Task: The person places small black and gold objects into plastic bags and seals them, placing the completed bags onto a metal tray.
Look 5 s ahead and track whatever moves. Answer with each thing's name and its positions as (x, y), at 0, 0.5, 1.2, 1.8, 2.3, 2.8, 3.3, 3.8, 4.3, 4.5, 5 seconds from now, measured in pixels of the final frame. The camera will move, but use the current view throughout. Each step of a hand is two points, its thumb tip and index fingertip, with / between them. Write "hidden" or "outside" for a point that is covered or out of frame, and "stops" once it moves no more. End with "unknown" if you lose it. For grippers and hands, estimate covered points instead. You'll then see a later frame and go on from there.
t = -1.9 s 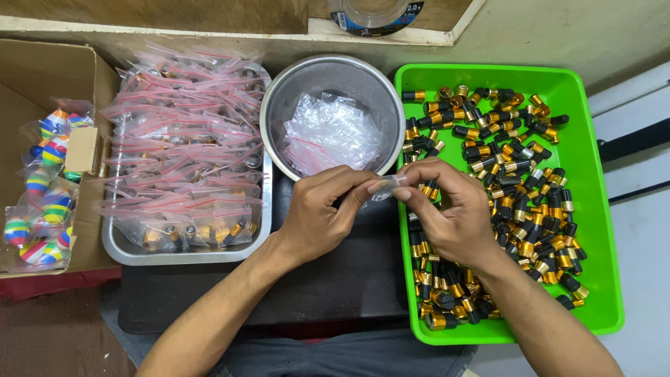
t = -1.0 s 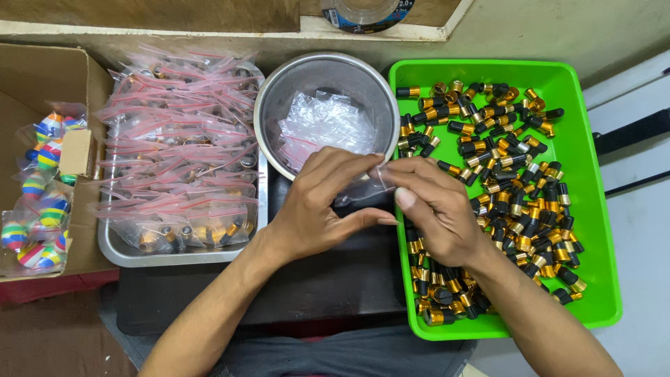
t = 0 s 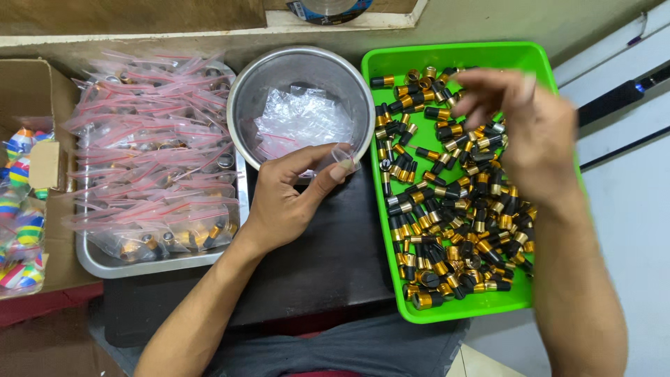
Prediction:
small clear zip bag: (337, 163) (340, 156) (358, 187) (354, 179) (355, 174) (362, 179) (361, 181) (361, 182) (365, 193) (361, 199) (356, 197)
black and gold cap: hidden hidden (451, 106) (356, 184) (364, 181) (367, 187) (362, 186) (361, 189) (368, 198) (364, 203) (353, 201)
left hand: (344, 174)/(349, 154) (336, 169)/(348, 149) (352, 182)/(381, 185) (341, 171)/(371, 178) (367, 193)/(372, 178) (358, 189)/(360, 175) (355, 180)/(358, 177) (357, 181)/(358, 184) (361, 187)/(368, 182) (360, 185)/(365, 186) (350, 182)/(359, 177)
right hand: (505, 96)/(458, 86) (506, 123)/(490, 113) (450, 124)/(447, 109) (374, 177)/(371, 161) (379, 180)/(378, 174) (379, 186)/(374, 178) (375, 182)/(378, 180) (373, 186)/(376, 185) (371, 186)/(373, 186) (370, 188)/(373, 189) (376, 182)/(377, 191)

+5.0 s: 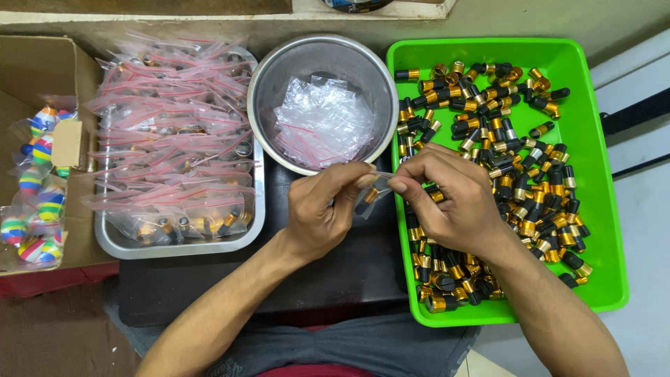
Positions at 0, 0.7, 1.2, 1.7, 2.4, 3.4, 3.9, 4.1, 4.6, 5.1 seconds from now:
small clear zip bag: (373, 194) (380, 172) (221, 224) (93, 251) (108, 241) hidden hidden hidden hidden hidden
black and gold cap: (370, 198) (378, 181) (220, 229) (97, 256) (110, 241) hidden hidden hidden hidden hidden
left hand: (367, 178)/(377, 173) (369, 179)/(370, 174) (219, 229)/(229, 216) (79, 261)/(86, 256) (167, 269)/(144, 248) (203, 282)/(183, 225) (199, 270)/(182, 219) (199, 268)/(184, 208) (200, 268)/(181, 224) (204, 278)/(172, 236)
right hand: (394, 180)/(395, 189) (416, 176)/(410, 157) (419, 175)/(409, 156) (424, 171)/(417, 149) (307, 244)/(302, 218) (184, 296)/(191, 233) (186, 284)/(201, 227) (186, 280)/(197, 219) (192, 280)/(188, 219) (216, 253)/(224, 225)

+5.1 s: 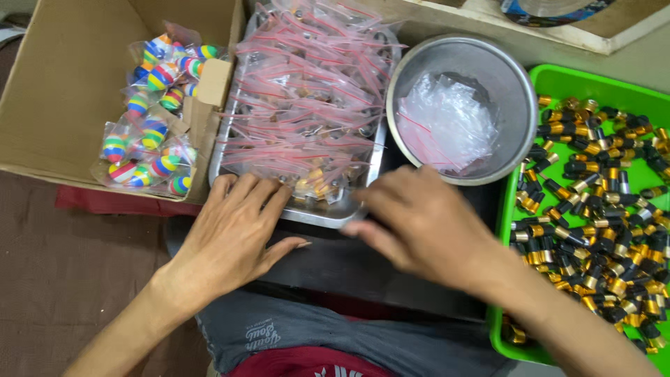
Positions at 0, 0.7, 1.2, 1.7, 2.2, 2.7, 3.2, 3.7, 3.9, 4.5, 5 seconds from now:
small clear zip bag: hidden (464, 120) (532, 126) (533, 187) (510, 201) (507, 200) (522, 203) (522, 200) (516, 200) (519, 196) (518, 203)
left hand: (307, 246)/(288, 198) (392, 254)/(371, 233) (503, 184)/(500, 188) (531, 174)/(547, 164) (513, 205)/(514, 198) (505, 194)/(504, 199) (515, 199)/(515, 208) (513, 195)/(517, 203) (509, 191)/(517, 196) (511, 188)/(521, 183) (535, 228)/(549, 183)
right hand: (351, 230)/(360, 204) (465, 147)/(463, 113) (548, 134)/(552, 139) (560, 184)/(582, 160) (533, 192)/(528, 185) (530, 190)/(521, 195) (547, 191)/(527, 192) (580, 195)/(562, 173) (541, 198)/(551, 191) (542, 198)/(535, 197) (553, 214)/(524, 204)

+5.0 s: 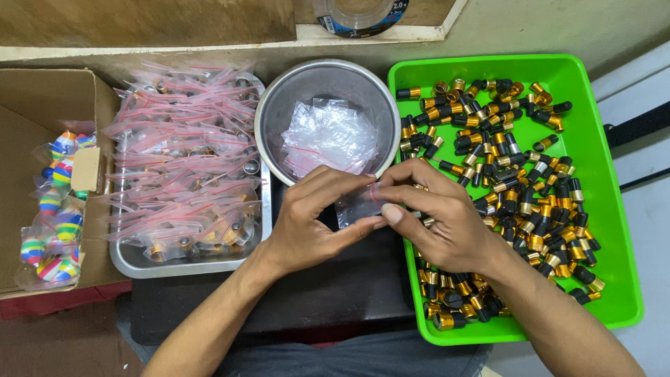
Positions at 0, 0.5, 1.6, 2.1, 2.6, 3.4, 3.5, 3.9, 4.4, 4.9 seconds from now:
small clear zip bag: (359, 205) (353, 186) (373, 197) (378, 213) (371, 211) (377, 204) (379, 203) (378, 204) (375, 203) (377, 213)
black and gold cap: hidden hidden (446, 123) (400, 193) (370, 219) (368, 216) (365, 216) (368, 212) (367, 211) (378, 216)
left hand: (384, 223)/(377, 180) (367, 202)/(361, 169) (378, 221)/(385, 186) (366, 217)/(400, 223) (362, 208)/(395, 225) (370, 208)/(376, 203) (368, 205)/(374, 202) (367, 201)/(371, 199) (367, 202)/(373, 201) (374, 210)/(381, 198)
right hand: (386, 208)/(368, 204) (449, 134)/(447, 129) (451, 132)/(447, 126) (410, 195)/(418, 182) (387, 217)/(380, 204) (387, 216)/(389, 197) (388, 211)/(388, 194) (390, 204)/(391, 200) (385, 207)/(388, 201) (383, 207)/(384, 203)

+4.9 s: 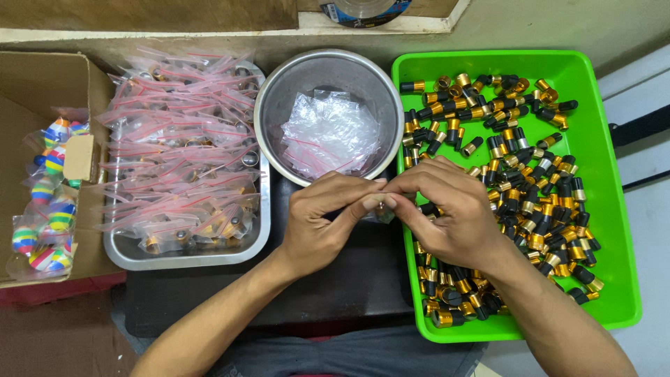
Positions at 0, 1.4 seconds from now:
small clear zip bag: (380, 207) (292, 211)
black and gold cap: (381, 210) (293, 213)
left hand: (377, 205)/(385, 193) (281, 212)/(280, 211)
right hand: (387, 201)/(388, 197) (414, 187)/(405, 172)

